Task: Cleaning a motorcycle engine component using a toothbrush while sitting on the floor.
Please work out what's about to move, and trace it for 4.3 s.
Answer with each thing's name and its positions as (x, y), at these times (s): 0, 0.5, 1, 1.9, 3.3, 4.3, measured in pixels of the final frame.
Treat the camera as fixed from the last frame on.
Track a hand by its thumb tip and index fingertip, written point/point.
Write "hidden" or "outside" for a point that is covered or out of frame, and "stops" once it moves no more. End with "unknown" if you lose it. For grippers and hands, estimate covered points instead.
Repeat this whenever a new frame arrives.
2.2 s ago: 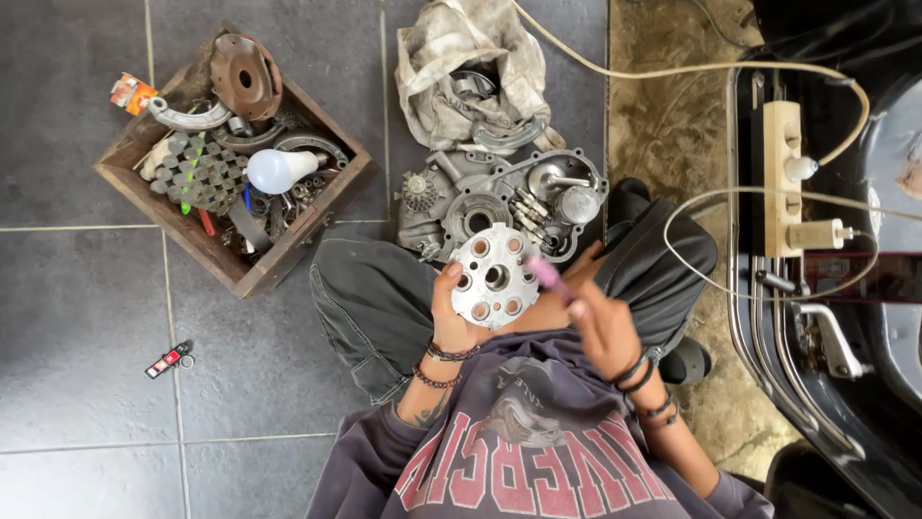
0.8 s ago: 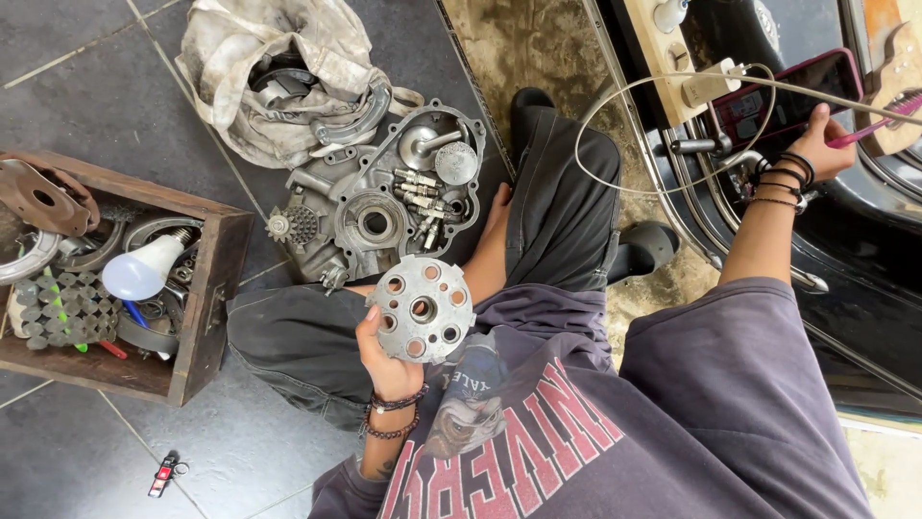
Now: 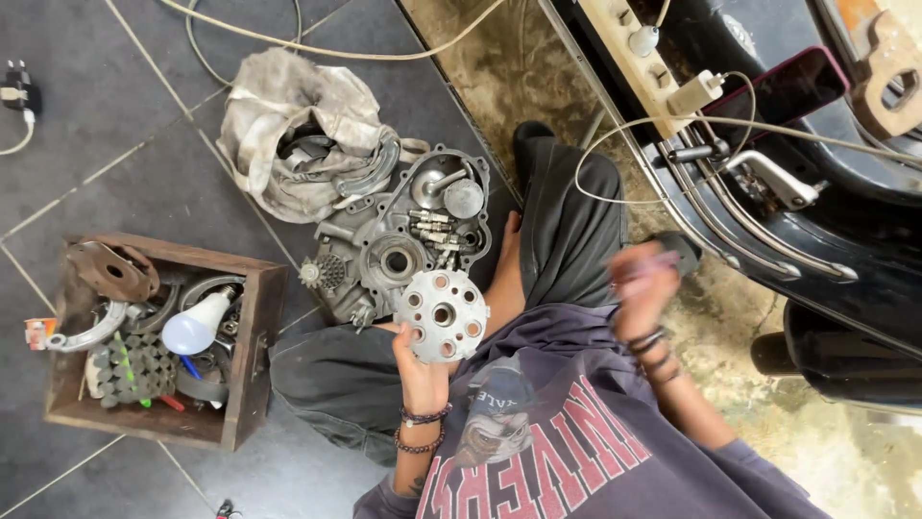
round silver clutch plate with holes: (442, 314) (452, 331) (451, 337) (452, 329) (457, 324) (447, 327)
pink toothbrush: (647, 268) (532, 285) (504, 302) (870, 162) hidden (505, 326)
left hand: (405, 322)/(420, 300) (421, 330)/(429, 332) (407, 326)/(420, 345) (404, 322)/(424, 324) (409, 316)/(429, 317) (399, 318)/(413, 330)
right hand: (663, 264)/(624, 247) (500, 306)/(519, 303) (475, 323)/(499, 302) (834, 122)/(852, 134) (860, 111)/(843, 121) (502, 322)/(506, 327)

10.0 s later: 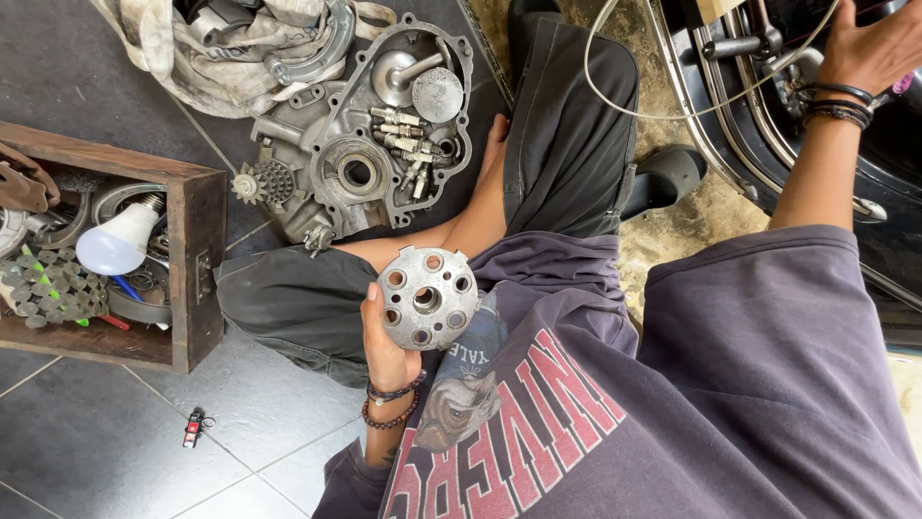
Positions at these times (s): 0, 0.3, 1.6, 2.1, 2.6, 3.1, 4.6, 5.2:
round silver clutch plate with holes: (426, 298) (426, 298) (429, 295) (429, 304) (395, 343) (454, 367) (498, 265) (464, 200)
pink toothbrush: (902, 82) (895, 83) hidden (574, 236) (472, 312) (509, 347) (546, 280) (501, 218)
left hand: (368, 296)/(393, 285) (368, 293)/(393, 283) (371, 293)/(397, 282) (374, 298)/(395, 288) (339, 348)/(357, 320) (453, 249)/(438, 215) (464, 277)/(456, 255) (464, 272)/(452, 242)
right hand: outside outside/(882, 3) outside (599, 233)/(576, 237) (476, 337)/(475, 326) (488, 356)/(484, 351) (535, 269)/(531, 261) (491, 202)/(489, 196)

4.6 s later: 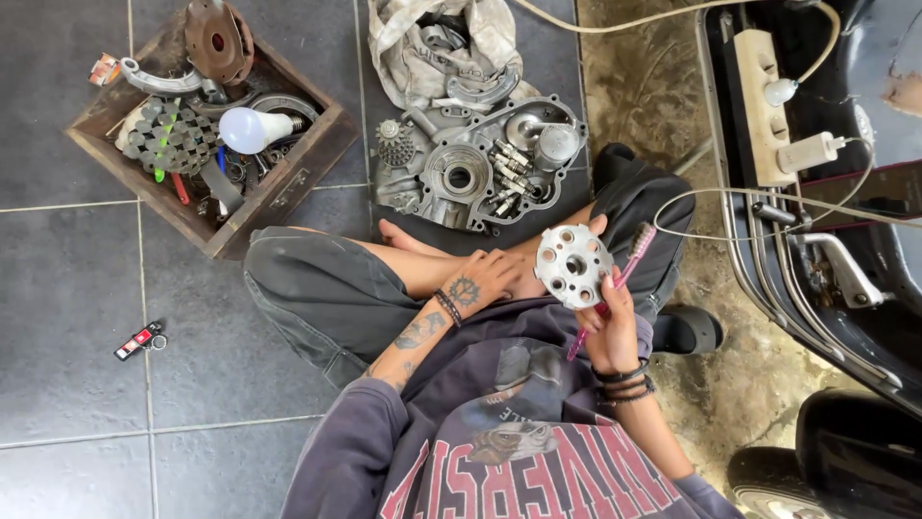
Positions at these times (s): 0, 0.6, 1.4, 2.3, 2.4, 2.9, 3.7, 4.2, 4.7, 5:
round silver clutch plate with holes: (575, 265) (547, 226) (527, 233) (494, 292) (500, 298) (465, 298) (472, 309) (480, 310) (490, 303) (491, 301)
pink toothbrush: (611, 291) (570, 253) (560, 248) (557, 315) (570, 307) (542, 246) (495, 254) (537, 284) (555, 314) (556, 312)
left hand: (511, 293)/(518, 268) (516, 286)/(518, 257) (509, 266)/(503, 258) (471, 261)/(479, 236) (461, 270)/(470, 246) (435, 323)/(450, 300) (422, 357)/(444, 338) (428, 346)/(450, 331) (436, 321)/(459, 309) (437, 315)/(462, 304)
right hand: (607, 277)/(604, 272) (569, 236)/(568, 232) (553, 239)/(552, 228) (576, 324)/(556, 316) (573, 326)/(556, 314) (537, 271)/(546, 262) (507, 278)/(512, 271) (539, 304)/(541, 294) (556, 340)/(542, 337) (555, 340)/(543, 338)

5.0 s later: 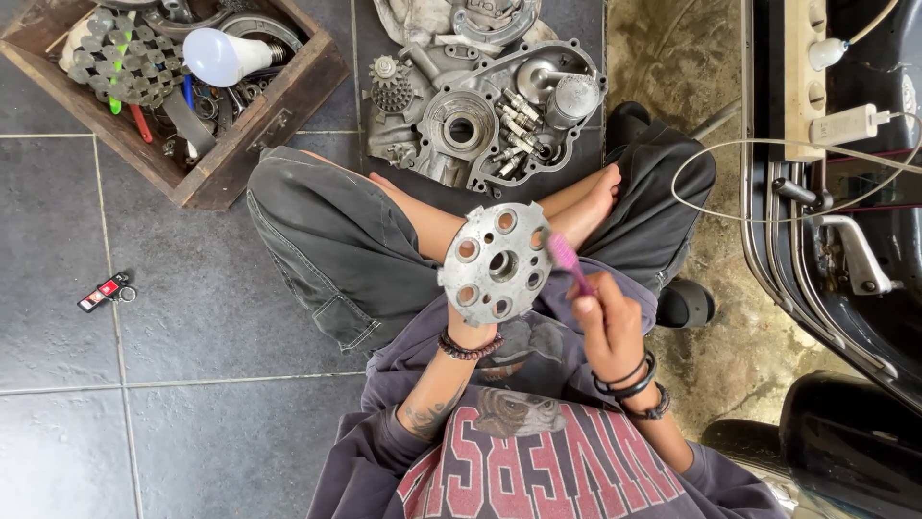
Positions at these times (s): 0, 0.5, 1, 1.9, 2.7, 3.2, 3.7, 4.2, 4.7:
round silver clutch plate with holes: (498, 264) (491, 254) (511, 263) (513, 267) (547, 319) (543, 321) (538, 324) (533, 324) (543, 320)
pink toothbrush: (578, 275) (545, 304) (564, 293) (577, 269) (660, 288) (625, 305) (634, 298) (653, 289) (652, 285)
left hand: (441, 275)/(467, 265) (442, 264)/(471, 256) (442, 258)/(470, 251) (471, 229)/(508, 224) (541, 304)/(567, 282) (567, 305)/(556, 300) (569, 328)/(551, 304) (534, 334)/(549, 301) (566, 302)/(550, 304)
right hand: (576, 305)/(560, 302) (558, 312)/(542, 312) (563, 304)/(548, 304) (571, 291)/(557, 294) (631, 316)/(645, 289) (607, 336)/(620, 299) (612, 329)/(627, 292) (632, 314)/(640, 283) (627, 315)/(634, 282)

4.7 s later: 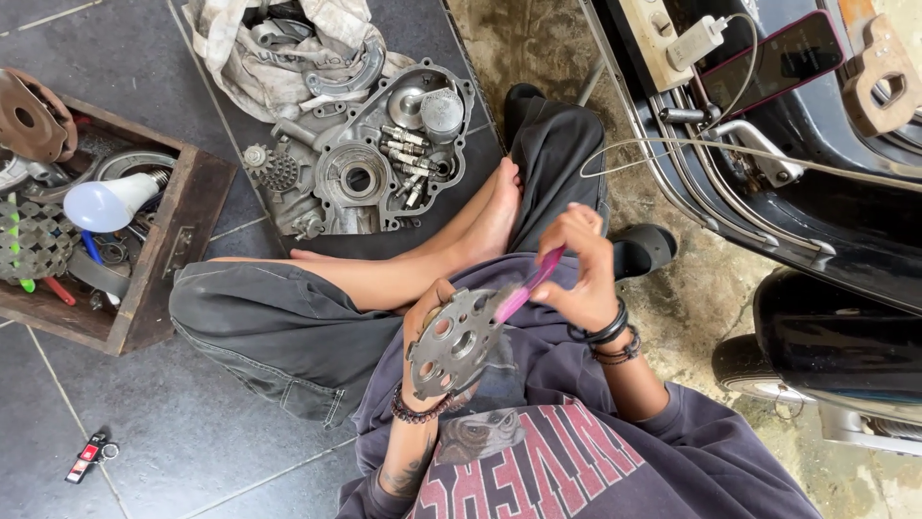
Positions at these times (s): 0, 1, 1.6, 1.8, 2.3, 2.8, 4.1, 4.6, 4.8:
round silver clutch plate with holes: (457, 343) (447, 340) (467, 318) (470, 302) (468, 335) (472, 338) (476, 350) (478, 356) (486, 352)
pink toothbrush: (543, 271) (520, 289) (528, 290) (516, 283) (534, 290) (523, 307) (549, 283) (555, 287) (532, 315)
left hand: (468, 320)/(463, 323) (448, 331)/(455, 316) (453, 305)/(477, 300) (443, 308)/(444, 272) (433, 304)/(469, 323) (452, 308)/(475, 323) (455, 319)/(479, 328) (465, 328)/(481, 333) (475, 330)/(489, 331)
right hand: (524, 311)/(533, 271) (508, 317)/(516, 291) (524, 286)/(504, 276) (519, 285)/(499, 277) (524, 314)/(511, 287) (502, 348)/(517, 300) (531, 321)/(542, 277) (537, 326)/(544, 283) (519, 354)/(524, 303)

